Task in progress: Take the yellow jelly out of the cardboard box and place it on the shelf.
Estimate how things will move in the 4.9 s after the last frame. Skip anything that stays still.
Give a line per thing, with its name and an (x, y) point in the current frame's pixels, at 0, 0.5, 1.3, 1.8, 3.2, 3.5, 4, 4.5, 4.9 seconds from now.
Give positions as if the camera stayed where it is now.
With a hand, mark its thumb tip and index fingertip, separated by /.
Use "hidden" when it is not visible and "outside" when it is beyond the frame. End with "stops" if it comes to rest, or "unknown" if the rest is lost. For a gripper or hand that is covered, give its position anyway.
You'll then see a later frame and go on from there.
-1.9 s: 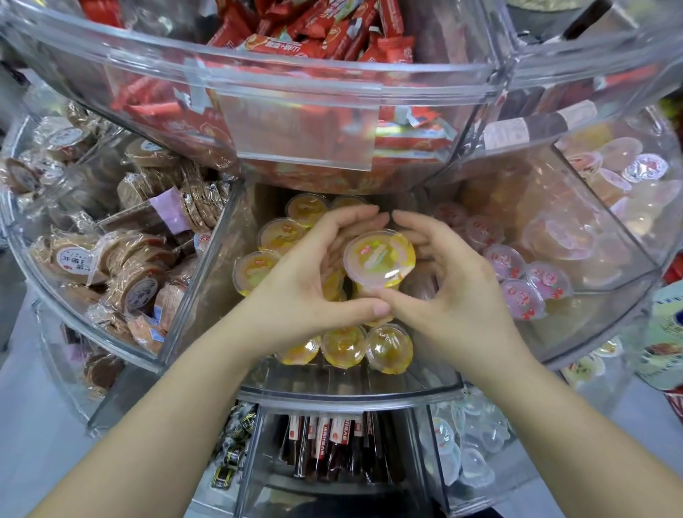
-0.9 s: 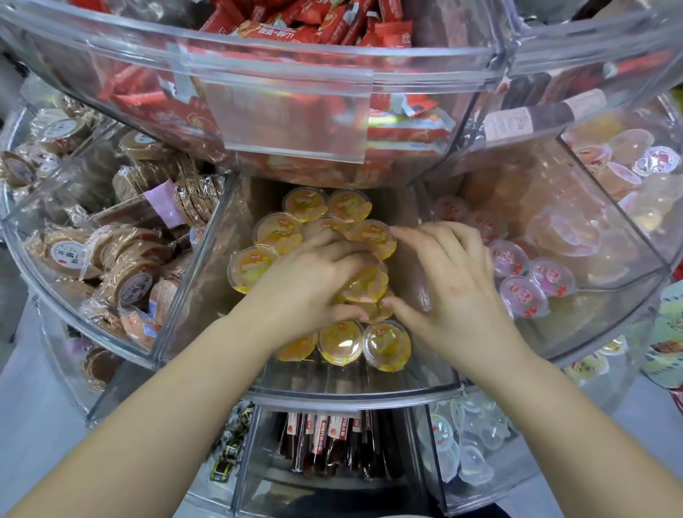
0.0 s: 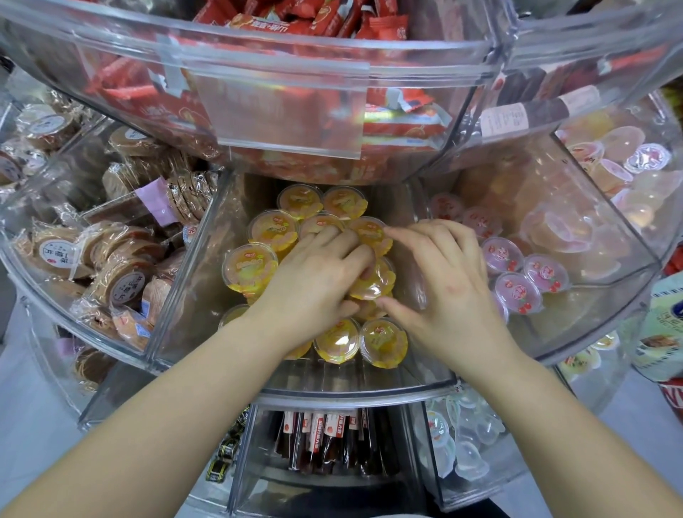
yellow jelly cup: hidden hidden hidden hidden outside outside outside (231, 339) (229, 320)
yellow jelly cup: hidden hidden hidden hidden outside outside outside (390, 320) (301, 323)
left hand: (349, 313)/(355, 276) (348, 303)/(351, 260) (251, 300)/(259, 276) outside outside outside outside (293, 358)/(247, 287) (249, 351)/(245, 284)
right hand: (377, 303)/(386, 233) (377, 310)/(387, 242) (352, 285)/(335, 286) outside outside outside outside (352, 365)/(346, 290) (285, 357)/(273, 285)

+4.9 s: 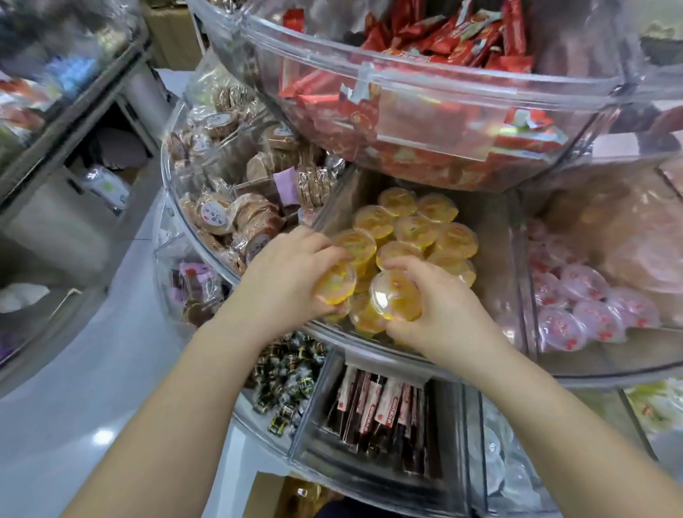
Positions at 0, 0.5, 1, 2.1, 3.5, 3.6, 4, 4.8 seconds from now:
yellow jelly cup: (395, 296) (381, 296) (369, 294) (377, 288) hidden hidden hidden hidden
left hand: (346, 311)/(351, 257) (315, 303)/(339, 265) (315, 296)/(348, 262) (326, 318)/(335, 277) outside outside outside outside
right hand: (378, 321)/(375, 261) (360, 319)/(371, 266) (356, 318)/(360, 271) (360, 325)/(369, 280) outside outside outside/(298, 514) outside/(304, 516)

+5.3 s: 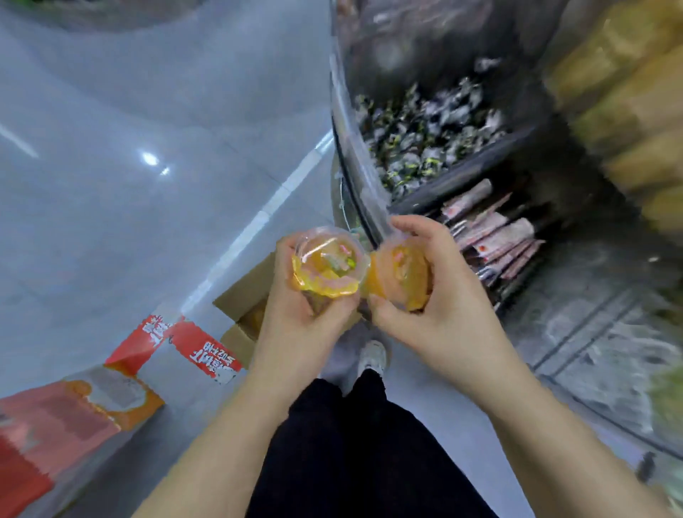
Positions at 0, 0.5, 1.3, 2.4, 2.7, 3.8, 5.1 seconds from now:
yellow jelly cup: (330, 265) hidden outside outside outside outside outside
yellow jelly cup: (399, 274) outside outside outside outside outside outside
left hand: (359, 288)/(341, 249) outside outside outside outside outside outside
right hand: (370, 306)/(382, 221) outside outside outside outside outside outside

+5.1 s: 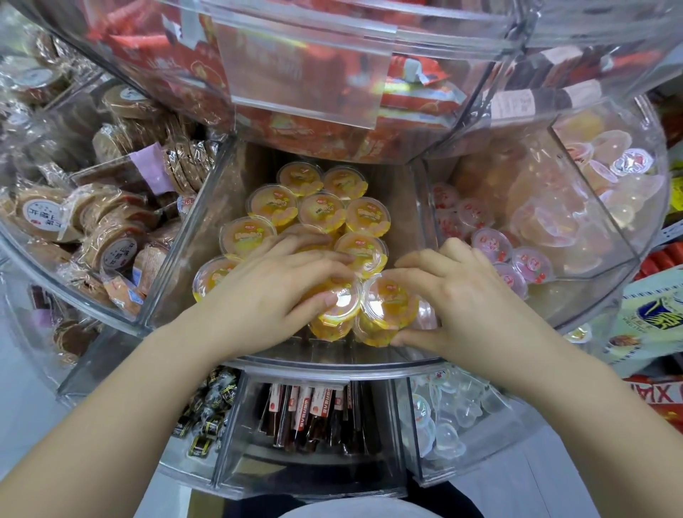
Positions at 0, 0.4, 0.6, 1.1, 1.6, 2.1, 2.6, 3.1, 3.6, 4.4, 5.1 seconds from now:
yellow jelly cup: (335, 299) (276, 289) stops
yellow jelly cup: (390, 302) (335, 300) stops
yellow jelly cup: hidden hidden hidden hidden hidden outside outside (265, 507) (239, 238) (244, 209) (231, 208)
yellow jelly cup: hidden hidden hidden outside (261, 484) (260, 494) outside (372, 442) (411, 236) (306, 211) (301, 207)
left hand: (338, 295)/(351, 275) (270, 283)/(290, 256) (156, 446)/(157, 434) outside outside/(273, 512) outside outside (347, 507)/(289, 461) (299, 260)/(244, 196) (260, 249)/(238, 179) (257, 254)/(252, 171)
right hand: (392, 350)/(387, 284) (382, 306)/(366, 279) (231, 517)/(194, 502) outside (273, 494)/(252, 491) (266, 503)/(248, 498) outside outside/(333, 394) (387, 285)/(384, 196) (294, 247)/(297, 173) (280, 249)/(298, 167)

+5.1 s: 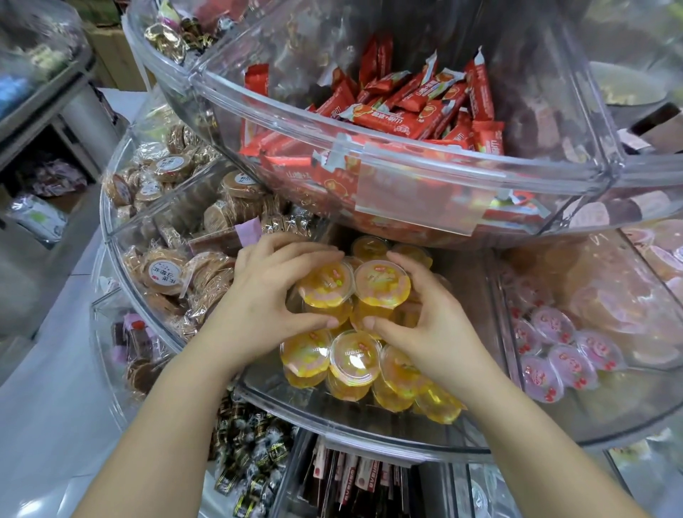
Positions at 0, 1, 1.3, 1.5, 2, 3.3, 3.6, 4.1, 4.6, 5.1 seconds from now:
yellow jelly cup: hidden hidden hidden hidden hidden outside outside outside (384, 374) (353, 349)
yellow jelly cup: hidden hidden hidden hidden hidden outside outside outside (480, 309) (437, 303)
left hand: (346, 326)/(344, 252) (350, 315)/(337, 250) (338, 317)/(319, 247) (278, 323)/(266, 283) outside outside outside outside (440, 402)/(389, 343) (392, 372)/(362, 328)
right hand: (361, 321)/(382, 249) (360, 328)/(386, 249) (366, 327)/(410, 237) (353, 348)/(378, 283) outside outside outside outside (455, 342)/(459, 281) (434, 333)/(418, 271)

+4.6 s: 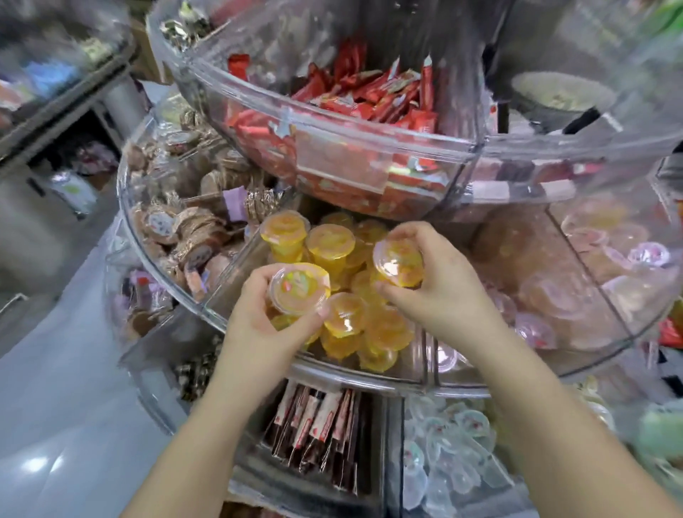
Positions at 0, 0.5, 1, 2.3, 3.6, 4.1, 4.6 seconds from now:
yellow jelly cup: (299, 289) (286, 277) (283, 267) (262, 262) (256, 264) (258, 260) (253, 257)
yellow jelly cup: (398, 262) (374, 262) (375, 259) stops
left hand: (336, 311)/(311, 272) (316, 299)/(296, 263) (317, 288)/(293, 252) (290, 284)/(254, 234) (289, 291)/(245, 225) (284, 283)/(255, 233) (271, 295)/(234, 229)
right hand: (374, 286)/(383, 237) (367, 285)/(361, 234) (361, 290)/(362, 237) (283, 315)/(282, 287) (273, 319)/(273, 278) (275, 318)/(271, 280) (280, 315)/(282, 288)

